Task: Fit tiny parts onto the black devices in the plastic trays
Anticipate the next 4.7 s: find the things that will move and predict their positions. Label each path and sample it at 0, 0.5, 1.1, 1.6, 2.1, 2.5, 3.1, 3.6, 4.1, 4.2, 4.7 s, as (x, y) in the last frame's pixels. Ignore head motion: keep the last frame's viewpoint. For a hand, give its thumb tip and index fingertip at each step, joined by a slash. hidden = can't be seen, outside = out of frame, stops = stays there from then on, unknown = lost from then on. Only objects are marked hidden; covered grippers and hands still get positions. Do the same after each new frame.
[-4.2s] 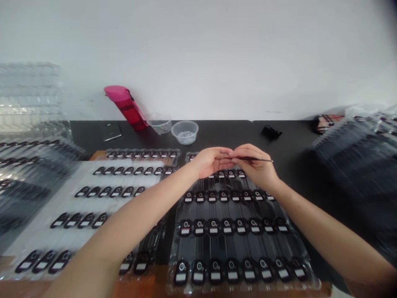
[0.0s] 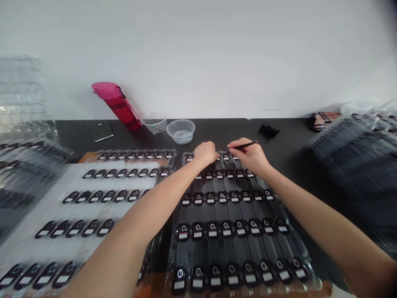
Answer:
black tweezers: (243, 146) (269, 144) (239, 158) (235, 158) (233, 150) (225, 148) (222, 149) (222, 149) (221, 150) (223, 149) (277, 151)
left hand: (218, 156)/(215, 154) (219, 142)/(218, 149) (202, 137)/(224, 151) (204, 140)/(226, 155) (205, 150)/(207, 148) (208, 152)/(208, 149) (208, 152)/(207, 152) (208, 153)/(207, 153) stops
right hand: (232, 150)/(229, 148) (252, 146)/(250, 143) (224, 162)/(219, 159) (219, 162)/(216, 160) (220, 153)/(218, 151) (216, 151)/(213, 150) (213, 152)/(211, 152) (214, 152)/(211, 152) (213, 153)/(211, 151) (215, 152)/(213, 150) (260, 152)/(259, 149)

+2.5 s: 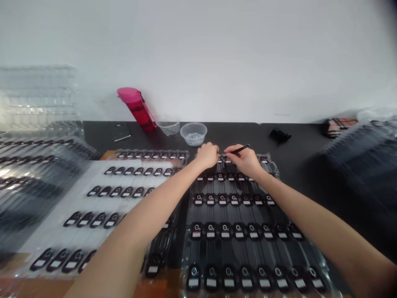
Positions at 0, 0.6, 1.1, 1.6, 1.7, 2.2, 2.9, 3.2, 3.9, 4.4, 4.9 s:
black tweezers: (237, 151) (234, 152) (234, 151) (233, 152) (235, 152) (291, 155) (331, 182) (323, 184) (312, 186) (330, 182) (333, 180)
left hand: (219, 154)/(219, 151) (219, 155)/(218, 155) (219, 155)/(218, 155) (222, 156)/(218, 155) (222, 156)/(218, 154) (222, 156)/(218, 154) (212, 175)/(210, 170) (196, 221)/(196, 206) (204, 211)/(201, 196) (201, 139)/(200, 138) (200, 141)/(202, 138)
right hand: (228, 154)/(225, 152) (226, 154)/(223, 154) (226, 154)/(223, 154) (226, 155)/(223, 154) (228, 154)/(225, 153) (273, 156)/(273, 153) (319, 179)/(316, 178) (316, 180)/(312, 175) (304, 180)/(299, 175) (322, 175)/(318, 170) (324, 174)/(317, 169)

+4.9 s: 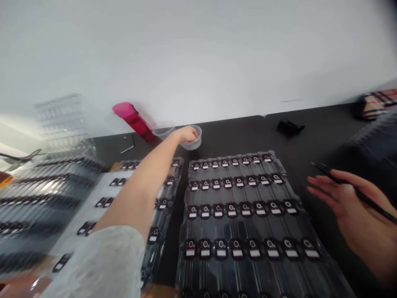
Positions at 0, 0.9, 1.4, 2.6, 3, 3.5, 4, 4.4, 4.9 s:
black tweezers: (355, 191) (366, 195) (363, 193) hidden hidden (220, 242) (203, 231) (203, 231) (196, 234)
handful of tiny translucent parts: hidden hidden hidden (174, 132) (159, 180) (179, 219) (176, 222) (177, 222) (179, 225)
left hand: (196, 144)/(197, 141) (191, 134)/(192, 129) (188, 128)/(186, 125) (171, 126)/(170, 123) (147, 174)/(148, 168) (169, 204)/(174, 198) (170, 204)/(176, 203) (172, 205)/(175, 203) (179, 208)/(174, 204)
right hand: (340, 182)/(331, 174) (352, 183)/(342, 174) (346, 185)/(339, 176) unknown

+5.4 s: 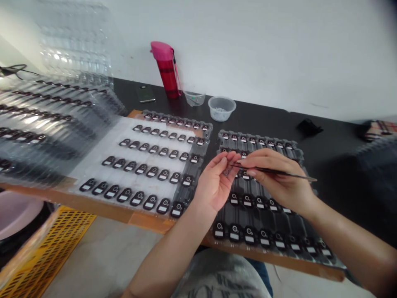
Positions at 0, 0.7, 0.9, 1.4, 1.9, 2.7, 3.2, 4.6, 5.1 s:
black tweezers: (272, 171) (271, 180) (273, 180) (278, 129) (261, 131) (253, 133) (252, 133) (265, 133) (259, 131)
left hand: (226, 159)/(225, 155) (227, 160)/(227, 155) (227, 160)/(227, 155) (222, 164)/(225, 161) (230, 131)/(229, 137) (238, 134)/(229, 132) (239, 137)/(230, 132) (230, 115)/(234, 137) (229, 114)/(235, 134)
right hand: (251, 173)/(242, 166) (255, 179)/(241, 175) (254, 178)/(241, 175) (263, 127)/(262, 126) (248, 130)/(246, 130) (245, 133)/(241, 133) (245, 133)/(241, 133) (250, 134)/(244, 131) (246, 132)/(241, 130)

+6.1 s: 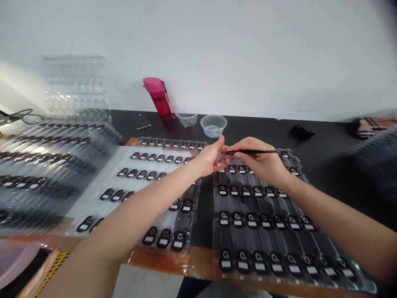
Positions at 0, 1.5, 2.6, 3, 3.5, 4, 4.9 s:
black tweezers: (249, 151) (256, 141) (235, 150) (233, 151) (234, 151) (267, 144) (316, 188)
left hand: (224, 135)/(231, 153) (224, 139)/(225, 150) (222, 151)/(221, 148) (222, 151)/(221, 149) (223, 151)/(221, 149) (224, 149)/(220, 147) (257, 157)/(267, 178)
right hand: (237, 153)/(230, 149) (241, 143)/(239, 142) (229, 151)/(224, 152) (228, 152)/(223, 153) (228, 152)/(224, 152) (252, 146)/(249, 143) (294, 189)/(288, 184)

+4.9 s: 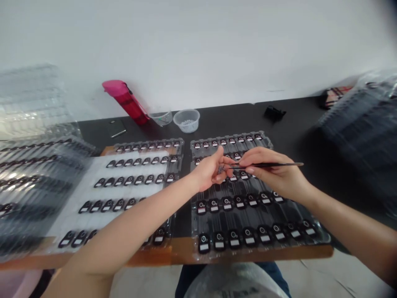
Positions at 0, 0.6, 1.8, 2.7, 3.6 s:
black tweezers: (264, 165) (259, 164) (298, 151) (295, 152) (295, 153)
left hand: (222, 145)/(234, 163) (223, 145)/(236, 165) (265, 144)/(261, 140) (268, 147)/(261, 142) (270, 147)/(262, 143)
right hand: (248, 169)/(241, 166) (244, 169)/(237, 165) (285, 149)/(282, 147) stops

